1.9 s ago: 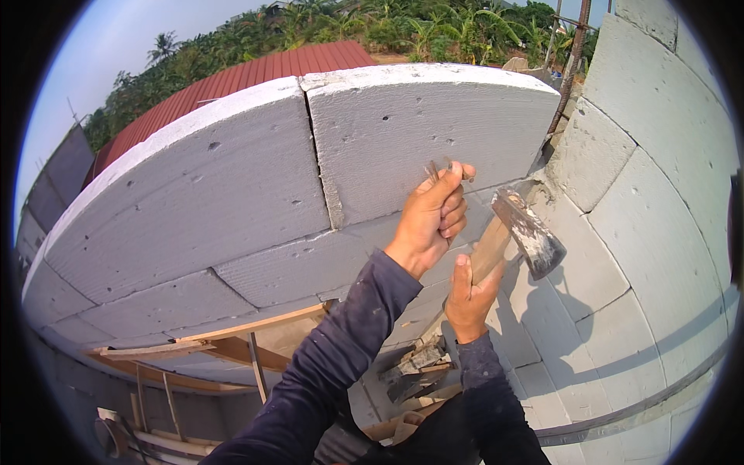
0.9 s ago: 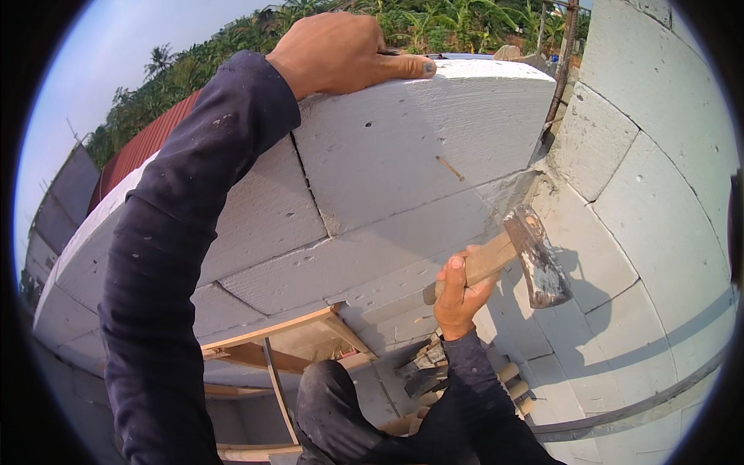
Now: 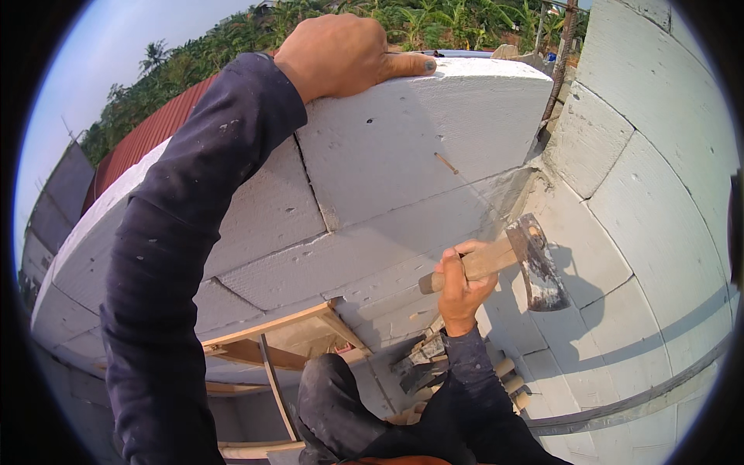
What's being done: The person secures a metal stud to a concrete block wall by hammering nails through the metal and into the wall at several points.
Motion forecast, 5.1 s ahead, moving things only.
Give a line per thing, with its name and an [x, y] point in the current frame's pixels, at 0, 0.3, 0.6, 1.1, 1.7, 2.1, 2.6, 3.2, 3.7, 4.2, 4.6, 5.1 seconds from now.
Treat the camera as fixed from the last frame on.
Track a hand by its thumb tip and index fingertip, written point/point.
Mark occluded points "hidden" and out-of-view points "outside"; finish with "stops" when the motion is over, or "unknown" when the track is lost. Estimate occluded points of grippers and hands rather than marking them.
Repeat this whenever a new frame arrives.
wooden-handled hatchet: [502, 255] [561, 292] [504, 319] [474, 311] [473, 293] [490, 284] [458, 287] [433, 322] [450, 288] [451, 283] [461, 298] [490, 286]
bunch of nails: [393, 52] [406, 135] [416, 220] [423, 322] [409, 334] [389, 328] [422, 320] [410, 311] [399, 296] [411, 283] [413, 278] [414, 286]
left hand: [425, 73]/[368, 62] [520, 240]/[456, 215] [462, 302]/[438, 313] [435, 327]/[435, 333] [413, 313]/[419, 335] [392, 302]/[402, 317] [418, 314]/[431, 329] [412, 307]/[426, 316] [407, 298]/[414, 302] [415, 280]/[421, 282] [419, 275]/[422, 280] [421, 285]/[425, 288]
right hand: [449, 250]/[456, 244] [479, 275]/[491, 247] [446, 311]/[449, 302] [434, 319]/[434, 317] [433, 312]/[437, 315] [450, 302]/[452, 305] [427, 302]/[430, 305] [418, 330]/[424, 320] [431, 309]/[430, 308] [431, 297]/[433, 296] [439, 311]/[443, 308] [471, 298]/[477, 285]

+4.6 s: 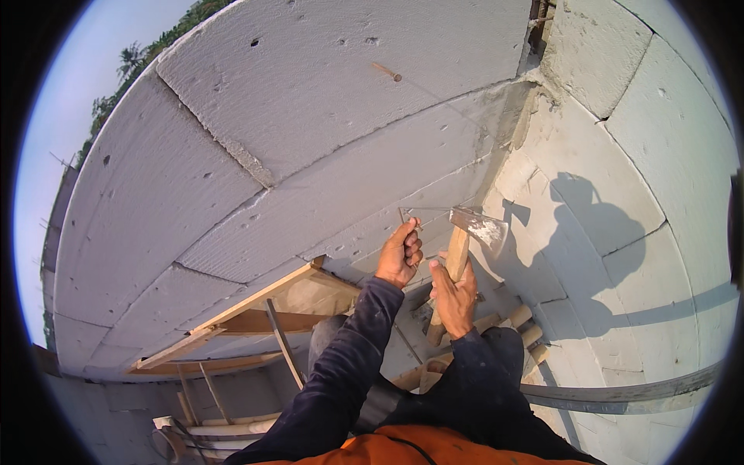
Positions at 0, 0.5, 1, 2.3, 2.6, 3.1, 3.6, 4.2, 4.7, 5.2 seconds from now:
wooden-handled hatchet: [459, 244] [492, 229] [457, 259] [447, 277] [450, 279] [449, 270] [434, 259] [439, 260] [449, 269] [490, 348]
bunch of nails: [405, 223] [408, 231] [408, 238] [406, 235] [406, 233] [404, 233] [404, 233] [404, 232] [402, 229] [447, 262]
steel nail: hidden hidden hidden [423, 237] [423, 238] [423, 239] [419, 236] [421, 235] [419, 229] [429, 261]
left hand: [410, 220]/[415, 224] [415, 230]/[421, 234] [415, 234]/[421, 237] [411, 230]/[421, 235] [411, 230]/[422, 234] [411, 229]/[421, 234] [409, 228]/[419, 233] [410, 226]/[420, 232] [408, 223]/[416, 230] [418, 266]/[417, 275]
right hand: [434, 262]/[441, 256] [469, 245]/[477, 228] [444, 272]/[447, 261] [422, 281]/[439, 268] [426, 282]/[438, 268] [427, 272]/[433, 265] [420, 268]/[429, 265] [422, 266]/[427, 261] [420, 261]/[421, 258] [457, 351]/[463, 342]

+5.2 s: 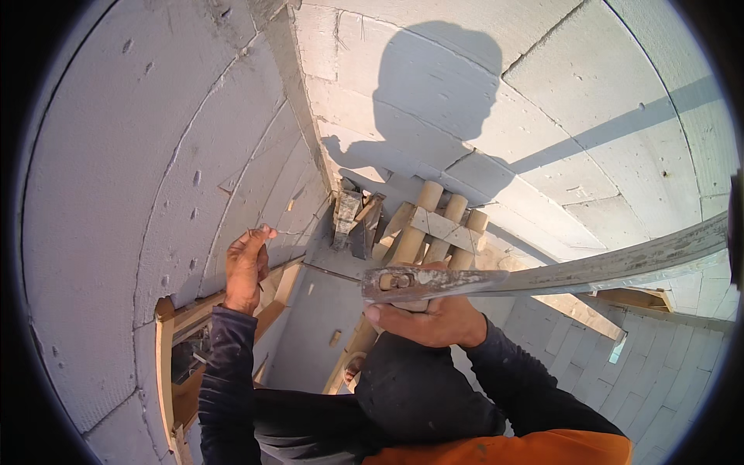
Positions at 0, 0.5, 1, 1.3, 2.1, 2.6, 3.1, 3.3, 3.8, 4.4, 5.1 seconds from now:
wooden-handled hatchet: [413, 285] [625, 299] [627, 270] hidden hidden hidden hidden hidden [152, 45] [220, 143] [251, 179]
long metal stud: [599, 267] [599, 267] [635, 226] hidden hidden hidden hidden hidden hidden hidden hidden
bunch of nails: [282, 202] [396, 217] [509, 259] [384, 82] hidden hidden [143, 114] [130, 93] [132, 101] [86, 126] [71, 109]
left hand: [265, 224]/[273, 234] [438, 222]/[433, 217] [528, 295]/[518, 224] [466, 160]/[377, 28] unknown
right hand: [369, 318]/[370, 297] [613, 299]/[622, 257] [612, 264]/[610, 213] unknown

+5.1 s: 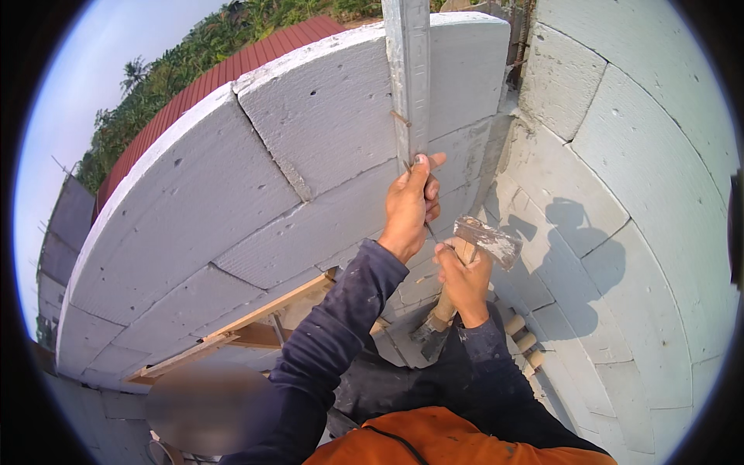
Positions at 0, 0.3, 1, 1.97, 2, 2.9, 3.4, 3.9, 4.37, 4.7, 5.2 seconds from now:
wooden-handled hatchet: [464, 252] [498, 256] [449, 211] [428, 209] [429, 209] [459, 195] [465, 180] [452, 172] [452, 170] [457, 171] [459, 176]
long metal stud: [410, 93] [406, 86] [398, 68] [381, 48] [381, 50] [397, 61] stops
bunch of nails: [413, 166] [416, 166] [423, 185] [436, 102] [435, 103] hidden hidden hidden hidden hidden hidden
left hand: [421, 156]/[441, 162] [426, 158]/[442, 163] [440, 176]/[443, 177] [434, 104]/[441, 98] [433, 106]/[440, 100] [418, 123]/[421, 118] [414, 122]/[423, 117] [404, 115]/[426, 116] [400, 118]/[425, 116] [403, 119]/[426, 116] [406, 122]/[428, 115]
right hand: [441, 245]/[440, 248] [477, 243]/[471, 247] [431, 196]/[431, 197] [406, 198]/[407, 205] [407, 198]/[407, 205] [440, 195]/[441, 184] [444, 177]/[445, 163] [438, 166]/[445, 153] [443, 170]/[444, 152] [443, 166]/[446, 146] [436, 168]/[439, 155]

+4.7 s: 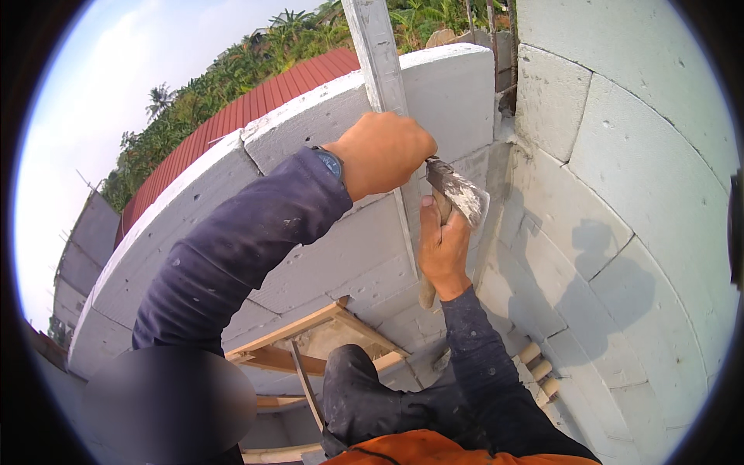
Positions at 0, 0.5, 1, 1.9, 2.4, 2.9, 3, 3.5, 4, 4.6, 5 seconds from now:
wooden-handled hatchet: [445, 202] [450, 207] [446, 328] [454, 193] [454, 190] [457, 180] [469, 181] [476, 220] [467, 216] [447, 199] [448, 223]
long metal stud: [386, 95] [386, 98] [384, 95] [389, 87] [391, 94] [399, 130] [397, 137] [402, 128] [386, 88] [378, 77] [388, 87]
bunch of nails: hidden hidden hidden [339, 122] [351, 75] [358, 76] [360, 76] [367, 77] [355, 72] [352, 78] [358, 80]
left hand: [392, 156]/[415, 151] [394, 159]/[417, 151] [388, 157]/[414, 151] [367, 116]/[360, 100] [387, 122]/[328, 85] [399, 118]/[334, 99] [401, 117]/[338, 97] [406, 122]/[347, 87] [394, 119]/[331, 98] [391, 122]/[323, 101] [397, 124]/[324, 110]
right hand: [430, 198]/[435, 179] [426, 201]/[431, 188] [434, 323]/[434, 310] [412, 201]/[437, 200] [410, 204]/[435, 199] [416, 198]/[442, 190] [431, 198]/[453, 191] [448, 245]/[455, 239] [441, 242]/[448, 237] [423, 223]/[429, 222] [419, 241]/[425, 235]

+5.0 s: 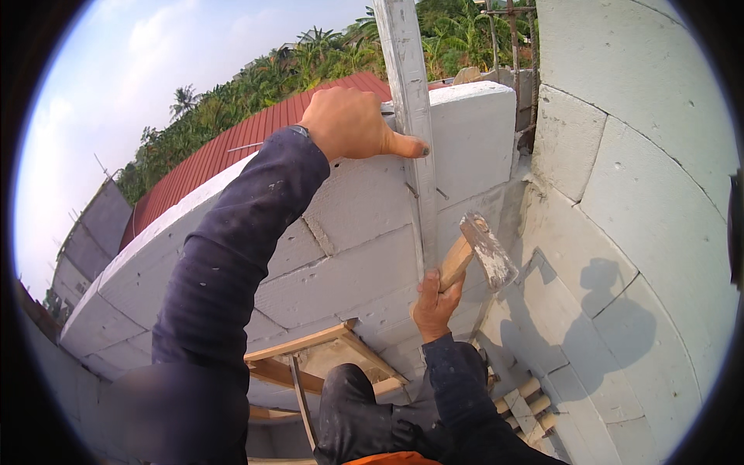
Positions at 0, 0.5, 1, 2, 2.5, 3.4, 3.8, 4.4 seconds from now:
wooden-handled hatchet: [460, 256] [456, 248] [445, 237] [454, 237] [458, 245] [456, 241] [454, 234] [458, 232]
long metal stud: [414, 122] [411, 127] [414, 131] [415, 133] [415, 134] stops
left hand: [420, 158]/[352, 137] [417, 159]/[358, 128] [421, 161]/[363, 126] [419, 158]/[367, 106] [421, 159]/[360, 130] [423, 159]/[370, 116] [424, 160]/[361, 131] [424, 156]/[357, 131]
right hand: [431, 271]/[437, 266] [425, 267]/[432, 264] [417, 259]/[424, 260] [423, 257]/[428, 259] [424, 260]/[438, 255] [424, 255]/[433, 257] [424, 253]/[434, 256] [427, 251]/[429, 252]

